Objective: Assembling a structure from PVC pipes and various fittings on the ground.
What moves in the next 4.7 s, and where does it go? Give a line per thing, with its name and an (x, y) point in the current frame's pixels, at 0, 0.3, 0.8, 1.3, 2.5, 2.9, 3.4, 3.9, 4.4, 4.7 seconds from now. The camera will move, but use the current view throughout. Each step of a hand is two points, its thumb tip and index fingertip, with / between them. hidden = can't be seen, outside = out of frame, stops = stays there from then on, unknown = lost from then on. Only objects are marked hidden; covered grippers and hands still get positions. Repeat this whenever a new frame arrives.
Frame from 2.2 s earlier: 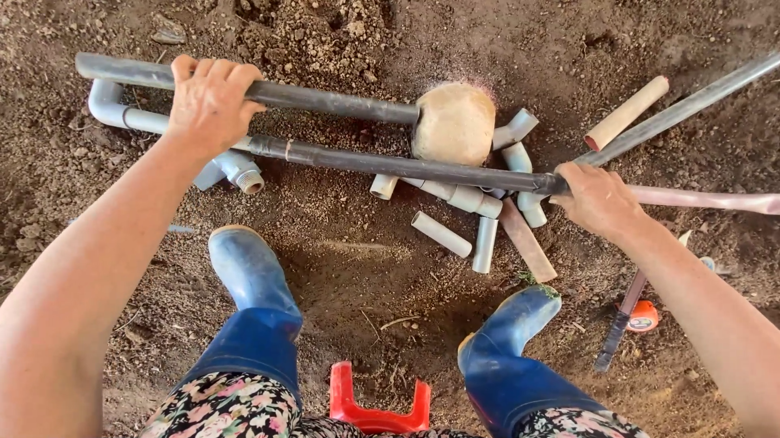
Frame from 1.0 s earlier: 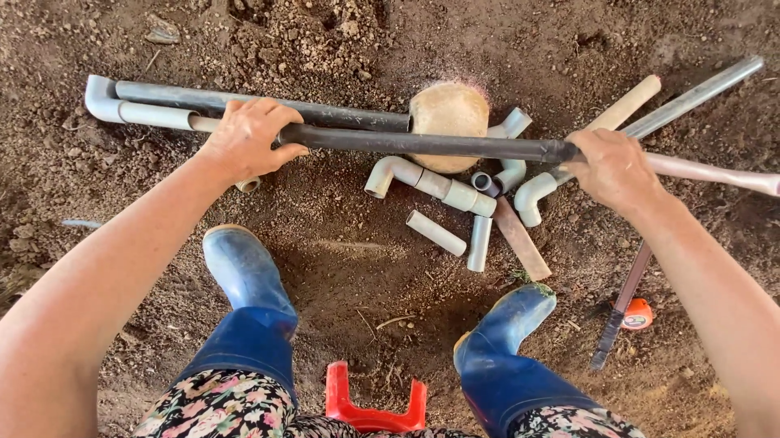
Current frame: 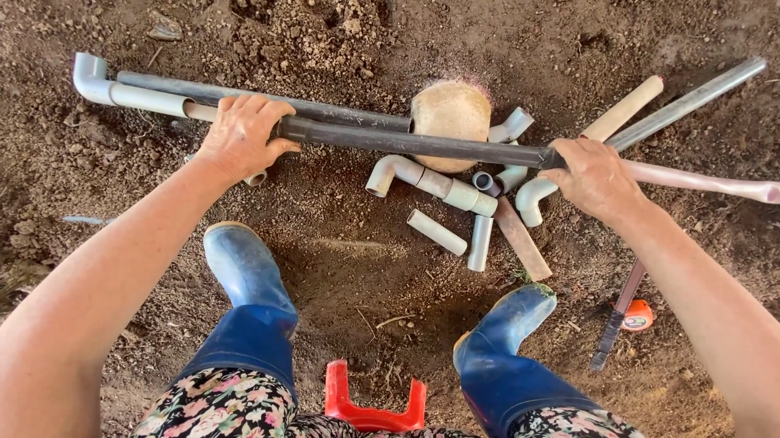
long pole with black sleeve and PVC elbow end: (424, 145) (423, 145) (421, 143) (420, 144) (420, 145) (420, 146) (415, 146) (415, 145) (416, 144) (410, 136)
left hand: (296, 145)/(291, 110) (295, 143)/(290, 110) (271, 127)/(266, 107) (254, 123)/(252, 110) (262, 133)/(245, 121) (263, 128)/(242, 113) (248, 126)/(248, 109) (252, 132)/(246, 113) (247, 129)/(248, 120) (242, 137)/(239, 130)
right hand: (546, 172)/(555, 165) (548, 171)/(557, 164) (546, 172)/(553, 162) (545, 173)/(553, 165) (540, 174)/(550, 165) (539, 175)/(548, 163) (542, 175)/(551, 162) (541, 174)/(550, 163) (543, 172)/(552, 159) (547, 163)/(557, 133)

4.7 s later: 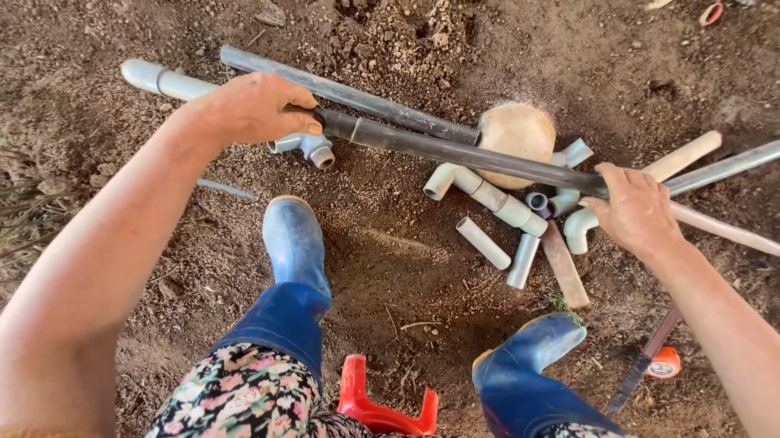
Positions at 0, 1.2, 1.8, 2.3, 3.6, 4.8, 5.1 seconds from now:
long pole with black sleeve and PVC elbow end: (463, 155) hidden (692, 368) hidden hidden hidden hidden

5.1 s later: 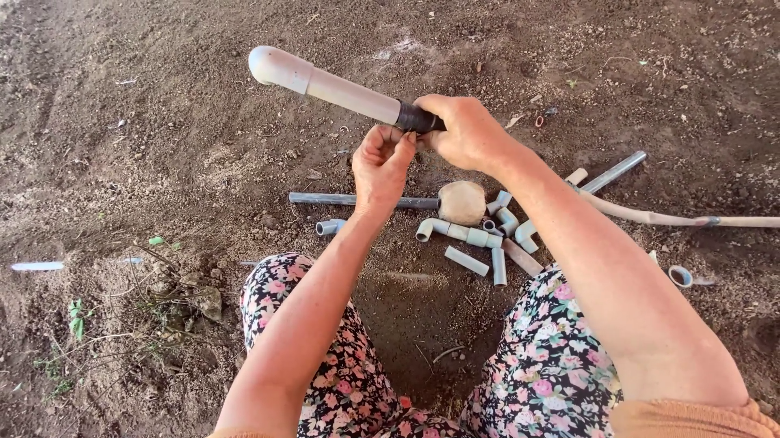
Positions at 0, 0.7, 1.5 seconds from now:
long pole with black sleeve and PVC elbow end: (423, 120) (451, 96) (431, 114)
right hand: (414, 141)/(410, 115) (443, 125)/(438, 99) (426, 143)/(422, 116)

